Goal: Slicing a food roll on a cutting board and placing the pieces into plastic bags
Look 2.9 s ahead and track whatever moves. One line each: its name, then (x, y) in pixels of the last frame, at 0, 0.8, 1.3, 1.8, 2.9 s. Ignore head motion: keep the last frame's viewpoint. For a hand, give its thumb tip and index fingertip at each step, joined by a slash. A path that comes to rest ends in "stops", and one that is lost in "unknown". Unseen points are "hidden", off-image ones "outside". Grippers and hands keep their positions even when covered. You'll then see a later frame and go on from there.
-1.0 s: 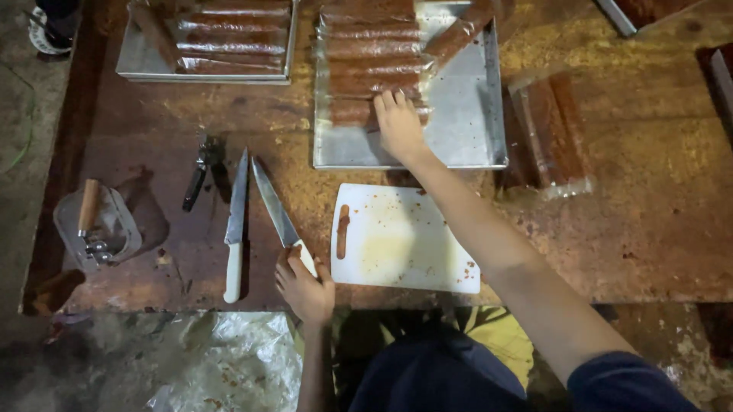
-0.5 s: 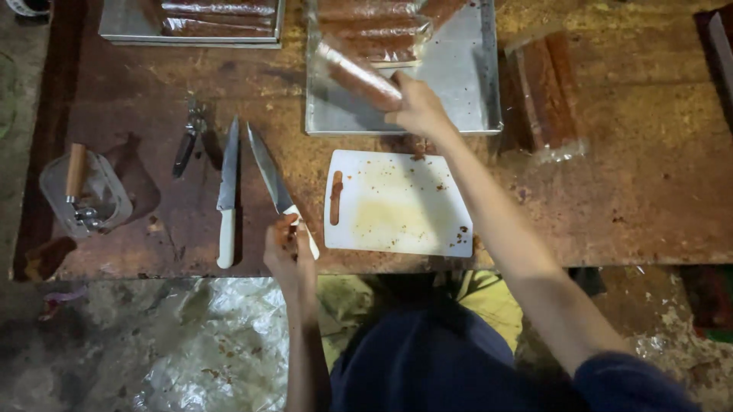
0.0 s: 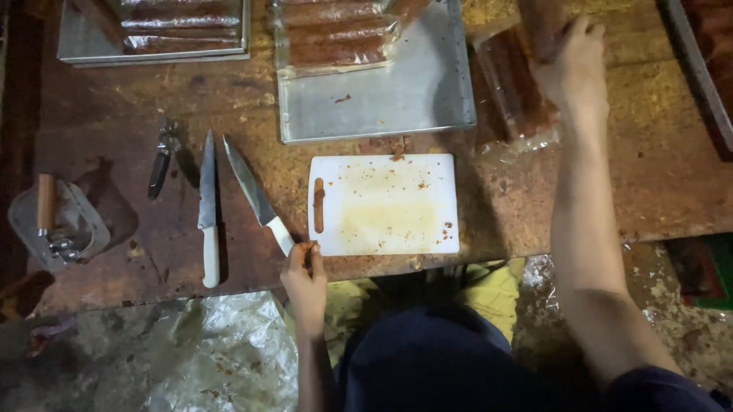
brown food roll in plastic wrap: (543, 23) (545, 62) stops
brown food roll: (337, 53) (337, 53) (330, 54) (336, 88) (397, 190)
wide knife with white handle: (261, 208) (252, 202) (237, 205) (229, 203) (229, 203)
left hand: (314, 249)/(313, 245) (294, 248)/(295, 245) (301, 251)/(301, 247) (311, 240)/(322, 234) (270, 268)/(265, 237)
right hand: (523, 58)/(583, 13) (523, 36)/(567, 20) (363, 81)/(349, 42) (373, 110)/(362, 88) (421, 182)/(399, 171)

